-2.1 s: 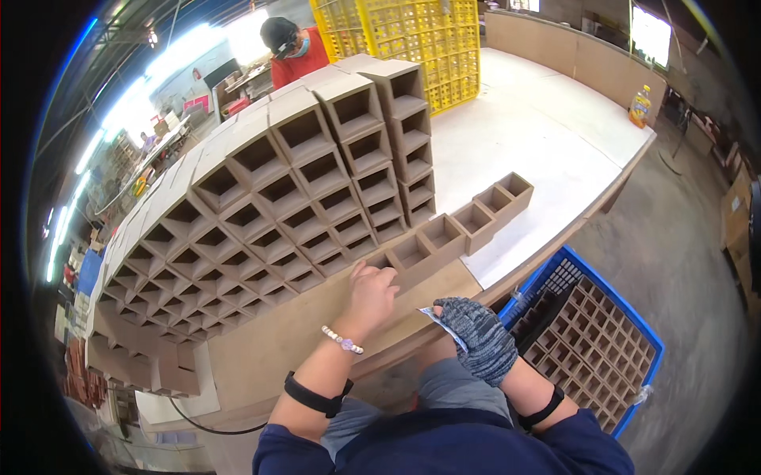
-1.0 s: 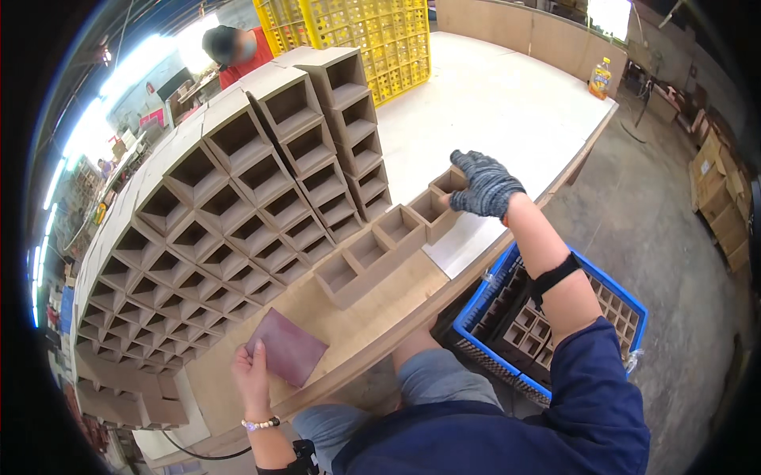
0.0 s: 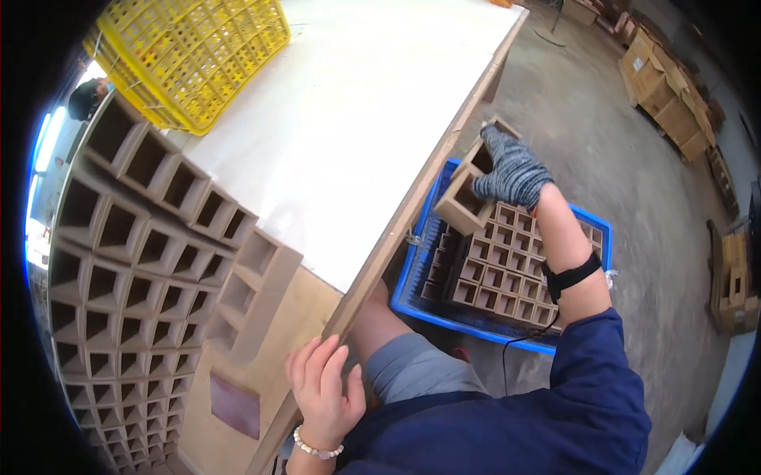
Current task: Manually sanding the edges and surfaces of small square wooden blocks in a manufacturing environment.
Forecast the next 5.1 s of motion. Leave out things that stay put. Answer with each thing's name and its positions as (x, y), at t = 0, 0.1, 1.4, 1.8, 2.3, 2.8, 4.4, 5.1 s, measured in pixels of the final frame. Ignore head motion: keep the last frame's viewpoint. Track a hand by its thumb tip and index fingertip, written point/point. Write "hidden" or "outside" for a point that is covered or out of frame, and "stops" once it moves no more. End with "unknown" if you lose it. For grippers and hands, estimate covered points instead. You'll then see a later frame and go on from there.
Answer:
row of three open square wooden boxes: (478, 176) (477, 190) (454, 218) hidden hidden hidden (457, 214) (457, 214)
row of three open square wooden boxes: (250, 294) (250, 294) (250, 294) (250, 294) (250, 294) (250, 294) (439, 264) (437, 271)
left hand: (348, 372)/(341, 349) (356, 358)/(351, 332) (355, 327)/(374, 294) (354, 335)/(373, 304) (372, 315)/(386, 278) (375, 381)/(387, 355) (348, 369)/(320, 325) (354, 351)/(335, 295)
right hand: (474, 184)/(485, 128) (477, 197)/(483, 146) (447, 218)/(447, 216) (445, 217)/(445, 218) (455, 197)/(456, 196) (414, 162)/(408, 122) (427, 257)/(437, 225) (423, 262)/(435, 260)

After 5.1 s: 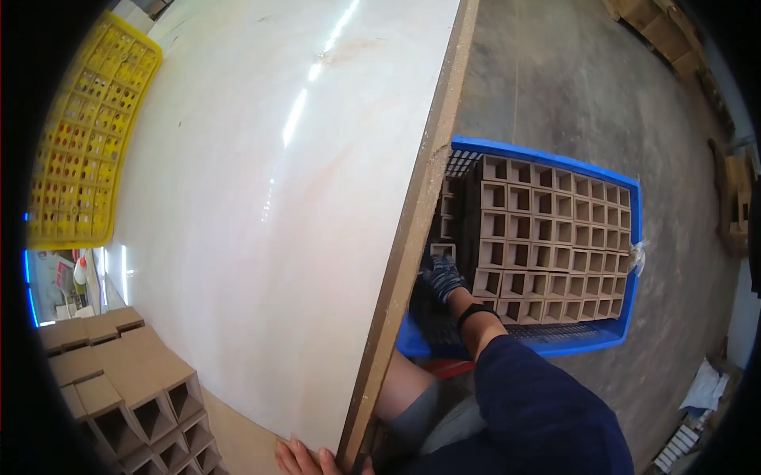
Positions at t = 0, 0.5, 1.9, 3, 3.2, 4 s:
left hand: (367, 464)/(321, 446) (366, 464)/(319, 450) outside outside outside outside
right hand: (420, 266)/(434, 254) (423, 263)/(431, 251) outside outside outside outside

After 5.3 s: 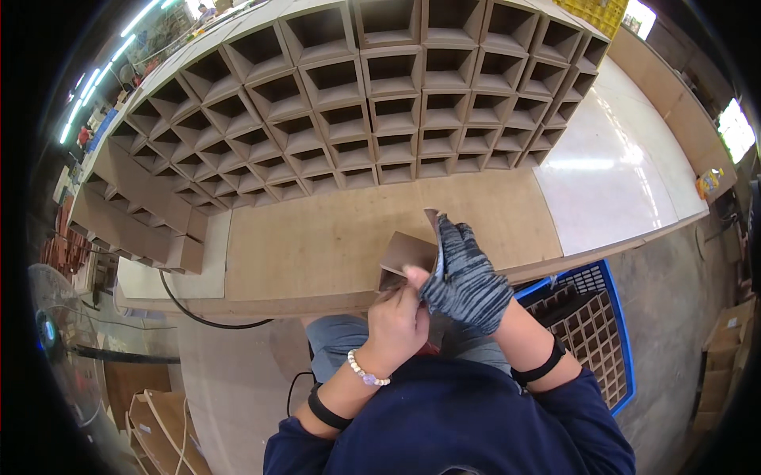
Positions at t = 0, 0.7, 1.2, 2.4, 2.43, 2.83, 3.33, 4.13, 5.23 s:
maroon sandpaper sheet with blue-and-white backing: (436, 246) (479, 225) (427, 267) (465, 223) (451, 234) (425, 263) (431, 242) (459, 220) (462, 220)
small open square wooden box: (407, 261) (399, 260) (388, 267) (395, 253) (396, 252) (390, 256) (397, 260) (394, 254) (409, 261)
left hand: (420, 304)/(421, 283) (413, 296)/(409, 291) (416, 297)/(406, 300) (409, 283)/(401, 259) (412, 286)/(405, 264) (421, 292)/(414, 286) (422, 296)/(411, 297) (410, 286)/(403, 266) (421, 300)/(414, 282)
right hand: (408, 273)/(436, 212) (465, 241)/(470, 187) (412, 289)/(391, 261) (469, 234)/(463, 192) (454, 247)/(444, 206) (412, 273)/(400, 244) (427, 259)/(417, 230) (461, 235)/(456, 188) (458, 228)/(453, 199)

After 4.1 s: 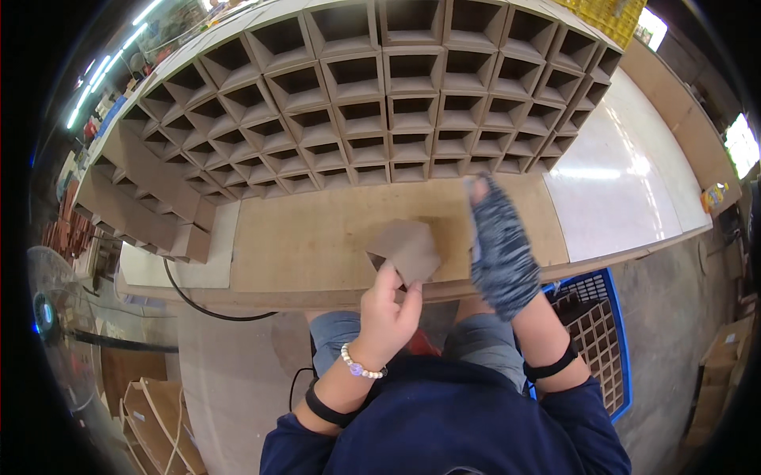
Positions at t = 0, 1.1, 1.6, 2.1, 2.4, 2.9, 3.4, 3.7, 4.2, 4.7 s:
maroon sandpaper sheet with blue-and-white backing: (472, 220) (472, 221) (489, 209) (469, 225) (438, 247) (471, 223) (453, 260) (435, 296) (443, 251) (456, 255)
small open square wooden box: (404, 252) (418, 260) (410, 268) (418, 260) (411, 262) (420, 268) (405, 293) (396, 286) (410, 294) (404, 288)
left hand: (418, 284)/(412, 265) (428, 300)/(422, 281) (408, 281)/(406, 260) (429, 299)/(421, 279) (426, 300)/(420, 283) (421, 291)/(419, 266) (381, 268)/(404, 263) (374, 275)/(401, 273) (386, 281)/(405, 273) (374, 290)/(389, 264)
right hand: (472, 236)/(469, 189) (468, 230)/(464, 201) (494, 223)/(487, 185) (460, 232)/(458, 208) (434, 254)/(422, 225) (477, 226)/(468, 197) (447, 284)/(425, 261) (433, 323)/(408, 301) (443, 275)/(425, 249) (456, 259)/(441, 230)

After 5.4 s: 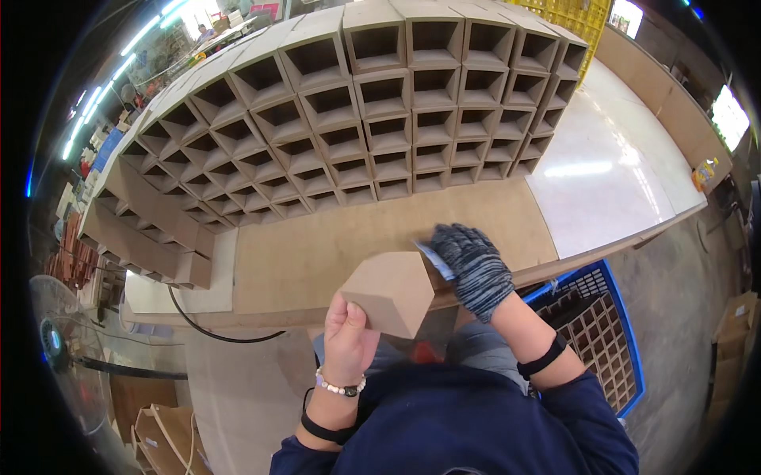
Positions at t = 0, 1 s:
left hand: (356, 309)/(366, 275) (363, 293)/(397, 272)
right hand: (439, 259)/(425, 229) (422, 290)/(412, 261)

